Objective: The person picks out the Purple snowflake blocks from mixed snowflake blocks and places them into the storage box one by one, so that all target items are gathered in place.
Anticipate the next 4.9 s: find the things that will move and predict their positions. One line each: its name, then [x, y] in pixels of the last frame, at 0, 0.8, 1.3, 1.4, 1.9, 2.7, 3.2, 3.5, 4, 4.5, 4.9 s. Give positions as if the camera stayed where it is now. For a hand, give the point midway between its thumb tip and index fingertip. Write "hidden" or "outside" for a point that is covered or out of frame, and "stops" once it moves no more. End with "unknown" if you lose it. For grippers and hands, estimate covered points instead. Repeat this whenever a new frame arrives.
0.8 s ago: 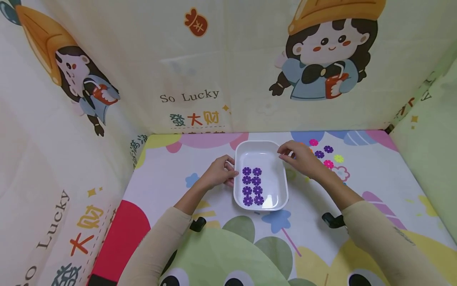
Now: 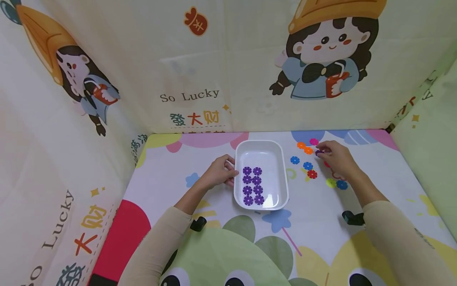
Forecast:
purple snowflake block: [319, 153] [319, 153] [319, 153] [319, 153] [318, 154] [306, 155] [286, 160] [278, 168] [268, 180] [267, 190] [268, 196]
right hand: [319, 152] [323, 155] [323, 155] [323, 155] [323, 154] [310, 154] [289, 160] [279, 169] [266, 182] [265, 192] [265, 197]

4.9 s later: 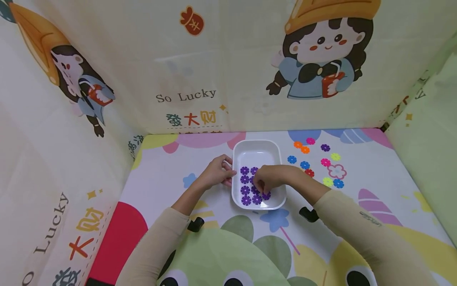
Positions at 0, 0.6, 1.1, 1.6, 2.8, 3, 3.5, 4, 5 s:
right hand: [263, 197] [264, 198] [264, 198] [262, 190] [301, 154] [311, 149] [327, 146] stops

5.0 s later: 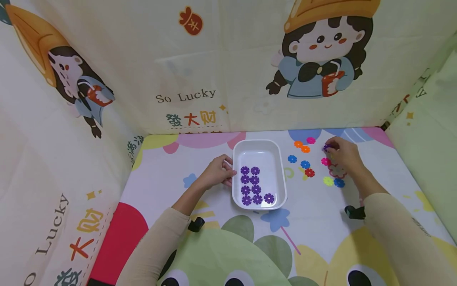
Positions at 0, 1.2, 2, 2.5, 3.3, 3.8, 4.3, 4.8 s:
purple snowflake block: [326, 148] [298, 154] [273, 170] [265, 180] [267, 187] stops
right hand: [328, 147] [299, 154] [271, 172] [262, 182] [264, 189] [264, 188] [261, 184] [272, 161]

